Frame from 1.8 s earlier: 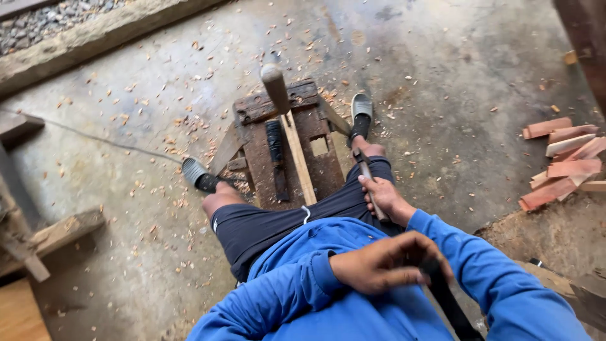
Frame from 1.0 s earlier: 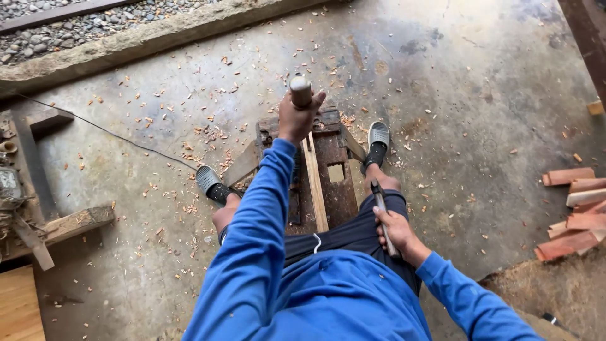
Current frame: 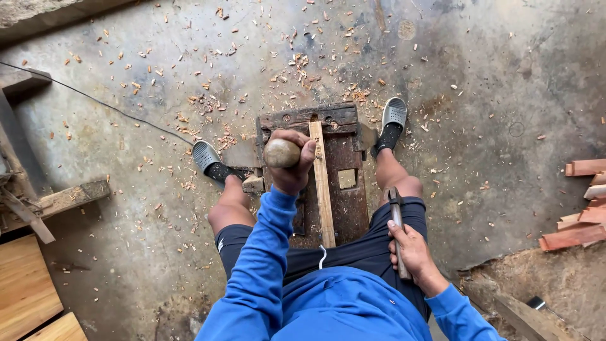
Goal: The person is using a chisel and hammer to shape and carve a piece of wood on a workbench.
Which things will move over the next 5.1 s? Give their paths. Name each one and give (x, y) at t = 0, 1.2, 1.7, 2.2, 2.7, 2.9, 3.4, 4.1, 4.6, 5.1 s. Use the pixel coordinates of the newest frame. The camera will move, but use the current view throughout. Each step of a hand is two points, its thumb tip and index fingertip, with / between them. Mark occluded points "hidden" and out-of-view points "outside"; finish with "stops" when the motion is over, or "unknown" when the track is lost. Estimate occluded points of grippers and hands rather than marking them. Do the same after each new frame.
claw hammer: (399, 232) (437, 292) (339, 195) (393, 241) (383, 212) (377, 196) (427, 82) (354, 82) (349, 31) (374, 34)
chisel with plain wooden handle: (286, 158) (311, 179) (304, 171) (269, 142) (297, 116) (303, 114) (311, 108) (301, 109) (312, 99) (314, 101)
left hand: (312, 142)/(300, 141) (334, 158)/(323, 155) (331, 154)/(321, 140) (297, 119)/(288, 123) (321, 108)/(310, 107) (327, 108)/(316, 101) (335, 107)/(326, 99) (324, 107)/(315, 104) (334, 108)/(326, 99) (333, 108)/(324, 103)
right hand: (392, 222)/(391, 236) (365, 264)/(376, 238) (344, 224)/(360, 214) (384, 256)/(384, 263) (374, 225)/(376, 236) (370, 212)/(372, 220) (409, 112)/(414, 98) (350, 86)/(368, 84) (340, 63)/(361, 67) (346, 26)/(361, 42)

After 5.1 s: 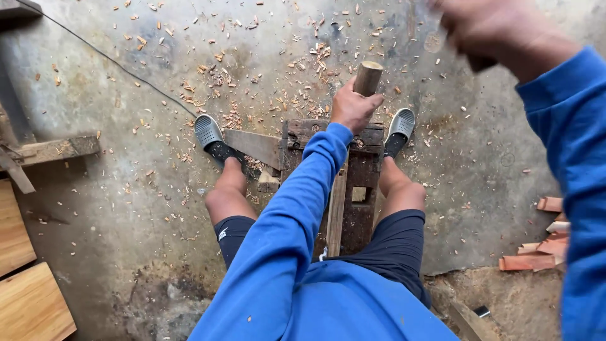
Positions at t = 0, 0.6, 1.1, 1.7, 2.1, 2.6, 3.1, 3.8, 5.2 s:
claw hammer: (459, 28) (443, 27) (445, 175) (418, 241) (418, 238) (416, 238) (420, 238) (386, 230) (416, 256)
chisel with plain wooden handle: (364, 87) (361, 89) (309, 222) (353, 144) (330, 105) (348, 157) (340, 199) (318, 124) (352, 147)
left hand: (380, 99)/(369, 89) (374, 96)/(364, 89) (354, 225)/(336, 205) (346, 154)/(351, 143) (350, 105)/(342, 94) (382, 151)/(367, 145) (370, 191)/(357, 184) (355, 114)/(344, 100) (348, 154)/(354, 145)
right hand: (429, 10)/(440, 33) (425, 44)/(437, 47) (429, 190)/(429, 201) (415, 234)/(411, 240) (417, 231)/(410, 238) (414, 230)/(408, 236) (415, 232)/(411, 237) (384, 253)/(400, 236) (418, 250)/(407, 254)

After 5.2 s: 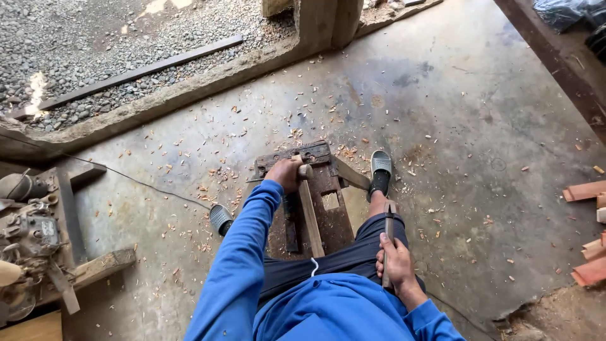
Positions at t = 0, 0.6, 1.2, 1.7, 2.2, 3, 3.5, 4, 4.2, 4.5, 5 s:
claw hammer: (388, 242) (391, 238) (390, 242) (391, 246) (389, 244) (390, 246) (390, 245) (390, 245) (391, 244) (386, 239) (339, 146)
chisel with plain wooden handle: (299, 171) (295, 167) (281, 162) (321, 210) (313, 208) stops
chisel with black wrapped handle: (288, 208) (288, 208) (288, 208) (288, 208) (266, 195) (266, 134) (269, 134) (268, 136) (271, 136) (274, 142) (274, 152)
left hand: (301, 179)/(303, 172) (289, 169)/(293, 167) (288, 157)/(276, 149) (333, 204)/(324, 185) (287, 195)/(276, 189) (305, 127)/(298, 121) (312, 126)/(303, 125) (313, 129)/(305, 127) (315, 131)/(306, 128) (320, 138)/(311, 131) (321, 149)/(310, 142)
right hand: (384, 234)/(381, 245) (389, 230)/(384, 242) (387, 233)/(383, 245) (388, 234)/(385, 247) (387, 232)/(383, 246) (387, 234)/(385, 248) (388, 235)/(386, 249) (388, 234)/(386, 248) (388, 234)/(386, 248) (381, 229)/(381, 243) (330, 164)/(338, 166)

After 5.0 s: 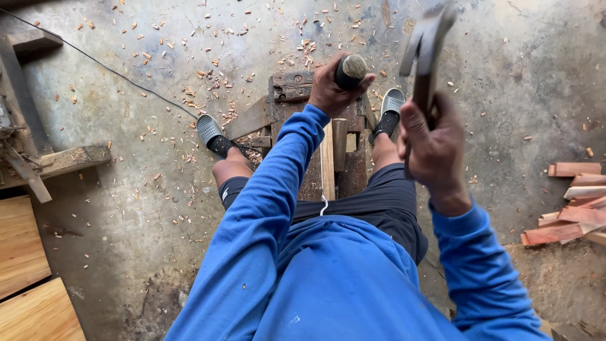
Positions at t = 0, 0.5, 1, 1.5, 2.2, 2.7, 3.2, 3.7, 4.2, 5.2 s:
claw hammer: (423, 85) (383, 62) (370, 59) (379, 107) (388, 157) (486, 82) (546, 153) (380, 98) (402, 188) (408, 185)
chisel with black wrapped handle: (347, 76) (338, 76) (334, 78) (329, 48) (343, 74) (339, 80) (335, 85) (332, 83) (333, 45) (300, 81)
left hand: (374, 78)/(360, 64) (362, 80)/(351, 72) (356, 81)/(348, 70) (355, 56)/(343, 45) (365, 79)/(354, 69) (360, 84)/(351, 72) (356, 91)/(347, 78) (350, 90)/(347, 79) (360, 42)/(347, 37) (329, 76)/(311, 67)
right hand: (407, 108)/(408, 111) (374, 98)/(389, 91) (363, 100)/(382, 94) (364, 134)/(373, 131) (381, 168)/(379, 176) (432, 121)/(425, 117) (420, 142)/(433, 123) (367, 136)/(383, 125) (398, 189)/(393, 200) (410, 180)/(398, 194)

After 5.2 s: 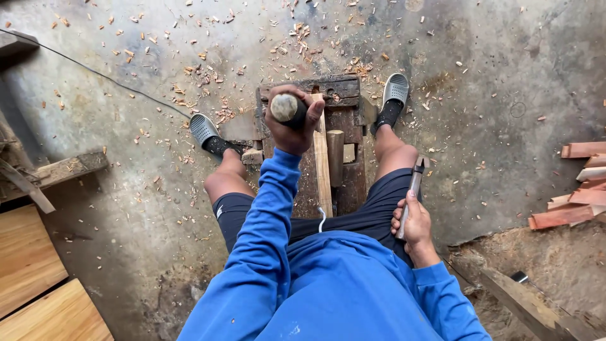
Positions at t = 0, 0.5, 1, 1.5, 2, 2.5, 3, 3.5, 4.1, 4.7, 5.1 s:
claw hammer: (411, 197) (410, 198) (407, 196) (407, 199) (436, 137) (383, 118) (369, 154) (404, 191) (409, 161) (377, 137) (346, 144)
chisel with black wrapped handle: (289, 112) (301, 125) (305, 119) (302, 114) (310, 126) (295, 90) (283, 61) (304, 144) (311, 140) (320, 139) (314, 137)
left hand: (321, 102)/(300, 92) (324, 108)/(308, 103) (325, 103)/(310, 100) (325, 99)/(310, 94) (333, 96)/(320, 92) (337, 93)/(322, 89) (316, 33)/(300, 27) (330, 96)/(316, 92) (332, 97)/(320, 89) (337, 102)/(323, 95) (331, 97)/(311, 87)
right hand: (413, 192)/(401, 205) (413, 194)/(401, 207) (409, 193)/(398, 206) (408, 194)/(398, 207) (398, 174)/(416, 137) (349, 177)/(375, 154) (359, 187)/(368, 180) (392, 209)/(389, 215) (389, 201)/(387, 192) (367, 199)/(393, 183) (346, 174)/(368, 156)

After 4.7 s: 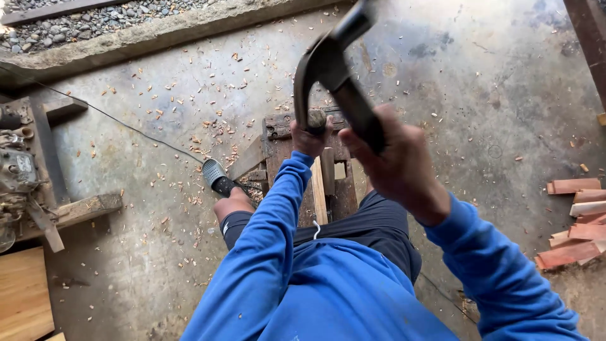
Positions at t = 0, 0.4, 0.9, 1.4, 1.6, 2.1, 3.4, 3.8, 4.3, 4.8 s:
claw hammer: (348, 97) (335, 130) (347, 144) (401, 214) (392, 209) (395, 206) (391, 205) (388, 204) (388, 202) (380, 186)
chisel with plain wooden handle: (328, 171) (328, 171) (328, 171) (328, 171) (328, 171) (328, 171) (282, 109) (289, 112) (298, 120) (307, 141)
chisel with black wrapped handle: (315, 123) (312, 127) (305, 118) (302, 150) (292, 137) (293, 146) stops
left hand: (331, 123)/(320, 119) (326, 123)/(311, 115) (323, 112)/(312, 104) (320, 158)/(302, 143) (306, 135)/(285, 135) (331, 161)/(310, 141) (291, 107)/(275, 96) (308, 107)/(299, 102) (319, 112)/(309, 110) (325, 135)/(316, 126)
right hand: (347, 139)/(366, 134) (336, 152)/(353, 140) (344, 166)/(356, 161) (392, 215)/(390, 228) (389, 212)/(387, 225) (390, 210)/(385, 222) (388, 205)/(385, 218) (385, 204)/(384, 218) (385, 202)/(383, 216) (376, 195)/(377, 207)

